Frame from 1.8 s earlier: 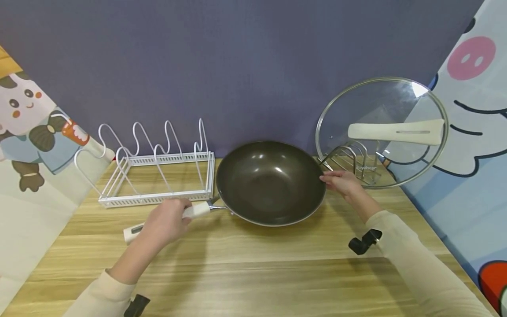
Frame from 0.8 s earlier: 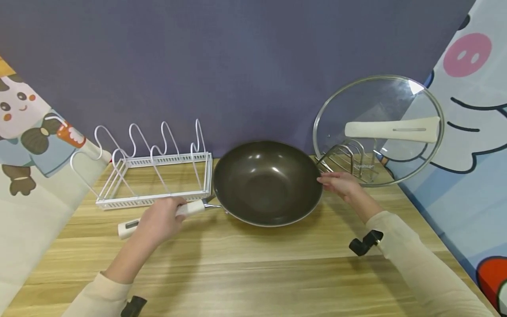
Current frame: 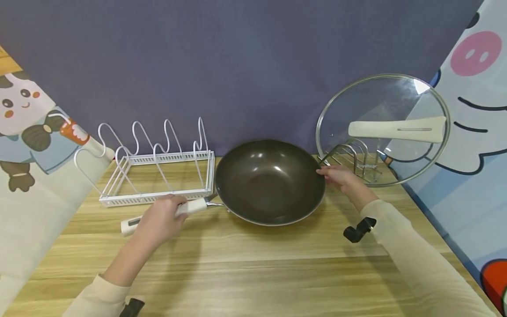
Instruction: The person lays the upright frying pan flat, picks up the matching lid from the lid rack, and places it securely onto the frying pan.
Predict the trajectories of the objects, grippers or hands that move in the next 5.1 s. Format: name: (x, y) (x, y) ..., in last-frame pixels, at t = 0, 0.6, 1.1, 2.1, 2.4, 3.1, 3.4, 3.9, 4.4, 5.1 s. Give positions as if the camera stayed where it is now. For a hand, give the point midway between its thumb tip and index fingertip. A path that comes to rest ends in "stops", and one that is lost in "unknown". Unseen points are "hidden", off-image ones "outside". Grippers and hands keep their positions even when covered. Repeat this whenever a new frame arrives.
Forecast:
left hand: (186, 211) (186, 208) (185, 207) (184, 202) (184, 201) (184, 199) (183, 199) (184, 197) (183, 196) (182, 193)
right hand: (322, 171) (323, 173) (324, 175) (326, 178) (326, 179) (327, 180) (324, 183) (328, 182) stops

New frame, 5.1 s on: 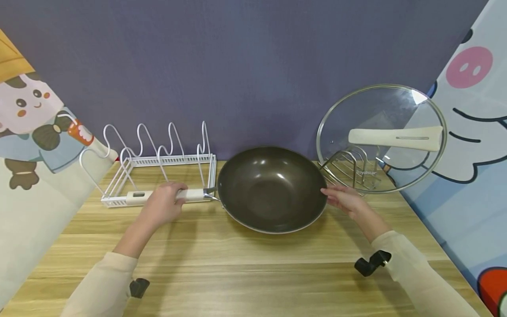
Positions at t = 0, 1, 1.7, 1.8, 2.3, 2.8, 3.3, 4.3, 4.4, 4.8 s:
left hand: (184, 194) (183, 193) (181, 194) (181, 195) (185, 193) (205, 181) (237, 172) (279, 153) (284, 151) (303, 146)
right hand: (328, 189) (328, 192) (326, 193) (324, 193) (326, 193) (328, 192) (329, 194) (345, 182) (348, 177) (360, 155)

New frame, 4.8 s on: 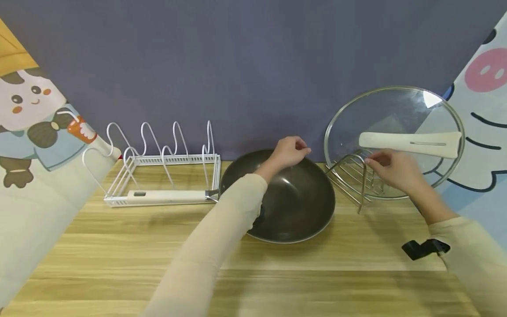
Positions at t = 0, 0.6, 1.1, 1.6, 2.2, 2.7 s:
left hand: (311, 148) (331, 150) (341, 155) (357, 156) (359, 157) (361, 159)
right hand: (371, 160) (418, 130) (427, 142) (426, 142) (417, 144) (412, 147)

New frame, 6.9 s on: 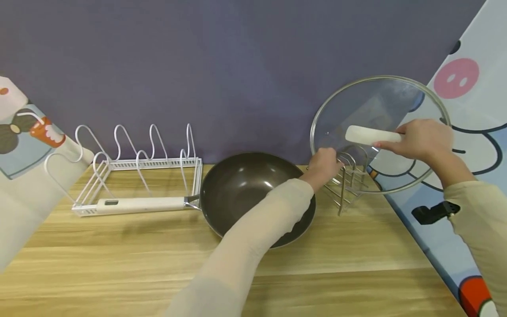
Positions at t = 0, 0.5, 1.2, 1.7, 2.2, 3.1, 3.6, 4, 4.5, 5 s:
glass lid with white handle: (380, 135) (388, 129) (396, 124) (405, 118) (415, 109) (409, 103) (399, 105) (394, 116) (387, 128) (378, 139)
left hand: (343, 165) (339, 163) (331, 166) (326, 161) (323, 157) (319, 153) (315, 151) (312, 148) (309, 147) (306, 153)
right hand: (392, 146) (400, 142) (408, 137) (419, 132) (426, 129) (420, 129) (414, 128) (412, 129) (409, 136) (404, 143)

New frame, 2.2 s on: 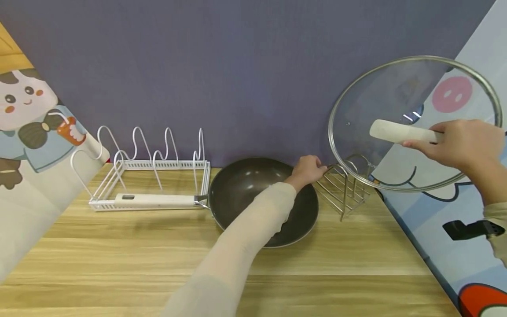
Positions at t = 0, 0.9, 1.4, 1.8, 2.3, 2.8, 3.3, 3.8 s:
glass lid with white handle: (415, 124) (409, 118) (400, 120) (395, 129) (388, 140) (380, 150) (375, 158) (368, 163)
left hand: (327, 166) (322, 162) (319, 159) (316, 157) (313, 156) (310, 161) (308, 165) (305, 169)
right hand: (426, 143) (419, 143) (413, 141) (412, 143) (408, 149) (404, 155) (400, 161) (395, 165)

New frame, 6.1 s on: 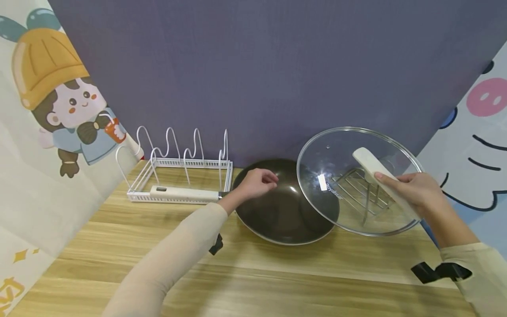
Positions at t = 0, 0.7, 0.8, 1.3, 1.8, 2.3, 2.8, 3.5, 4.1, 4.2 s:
glass lid with white handle: (361, 181) (360, 184) (361, 184) (358, 187) (358, 189) (356, 190) (351, 190) (344, 189) (337, 188) (336, 188)
left hand: (279, 184) (267, 186) (265, 187) (253, 189) (235, 190) (217, 193) (203, 195) stops
right hand: (392, 180) (390, 183) (391, 182) (386, 185) (383, 188) (384, 187) (378, 187) (369, 188) (361, 187) (361, 186)

